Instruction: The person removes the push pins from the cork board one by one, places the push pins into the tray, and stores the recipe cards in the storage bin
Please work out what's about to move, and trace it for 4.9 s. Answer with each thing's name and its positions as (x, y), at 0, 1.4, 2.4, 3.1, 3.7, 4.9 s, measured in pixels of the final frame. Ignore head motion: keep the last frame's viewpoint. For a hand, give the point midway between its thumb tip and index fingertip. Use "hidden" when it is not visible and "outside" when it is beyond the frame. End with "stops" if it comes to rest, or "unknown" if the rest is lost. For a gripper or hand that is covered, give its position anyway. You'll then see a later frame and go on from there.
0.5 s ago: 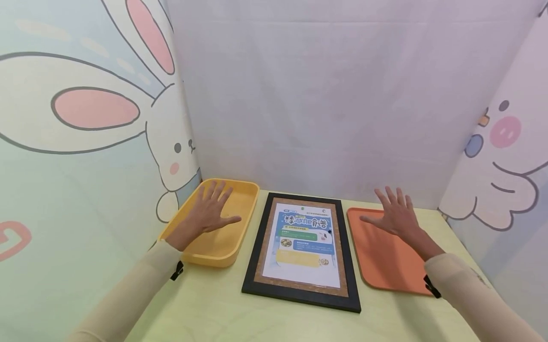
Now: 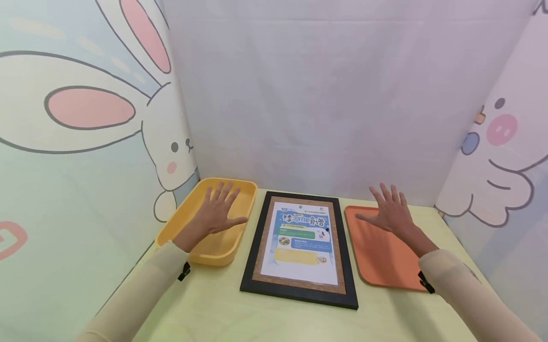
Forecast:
left hand: (240, 206) (263, 216) (271, 225) (275, 229) (279, 231) (277, 235)
right hand: (368, 204) (344, 205) (331, 206) (322, 206) (316, 205) (308, 209)

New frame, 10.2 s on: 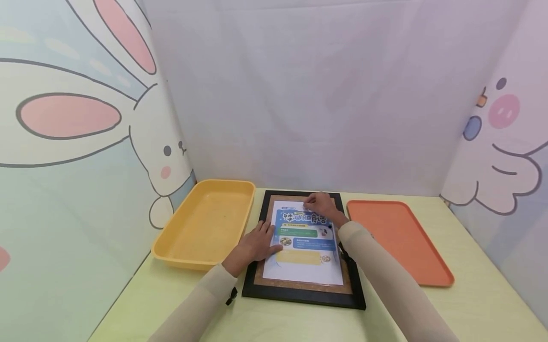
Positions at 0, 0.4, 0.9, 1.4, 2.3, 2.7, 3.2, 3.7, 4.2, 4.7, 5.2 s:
greenish round push pin: (304, 203) (309, 201) (320, 198) (335, 198) (349, 204) (353, 206) (352, 206) (352, 206) (353, 206) hidden hidden
right hand: (305, 206) (310, 204) (322, 201) (338, 200) (353, 205) (356, 208) (356, 207) (355, 208) (355, 208) (354, 206) (346, 205)

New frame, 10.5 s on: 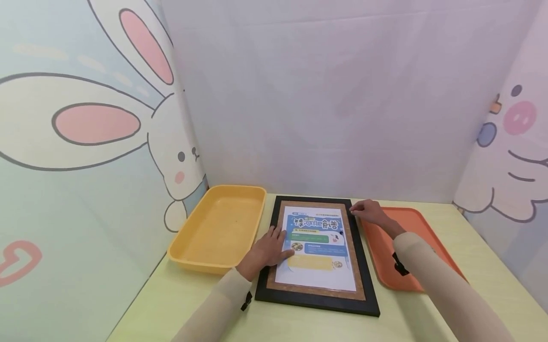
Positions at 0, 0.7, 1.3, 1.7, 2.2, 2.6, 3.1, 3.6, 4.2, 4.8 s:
gold round push pin: (351, 211) (362, 214) (365, 217) (364, 217) hidden hidden hidden hidden hidden (363, 214)
right hand: (354, 213) (368, 216) (369, 218) (368, 220) (368, 219) (364, 220) (360, 223) (351, 227) (344, 232) (342, 234)

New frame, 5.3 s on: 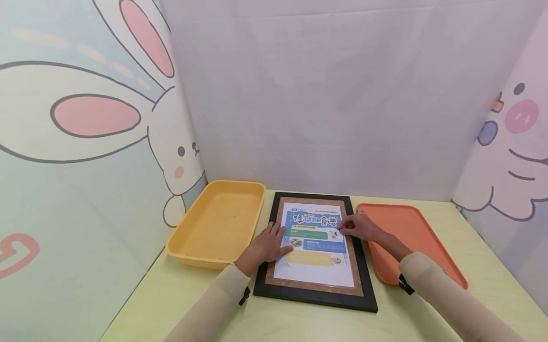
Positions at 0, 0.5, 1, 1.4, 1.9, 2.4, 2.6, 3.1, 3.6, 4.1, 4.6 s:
black round push pin: (339, 228) (339, 229) (339, 229) (339, 229) (340, 229) (340, 230) (340, 229) (340, 227) (345, 223) (356, 218) (363, 217)
right hand: (341, 232) (342, 233) (342, 233) (342, 234) (342, 233) (343, 235) (343, 234) (343, 232) (347, 227) (358, 222) (366, 220)

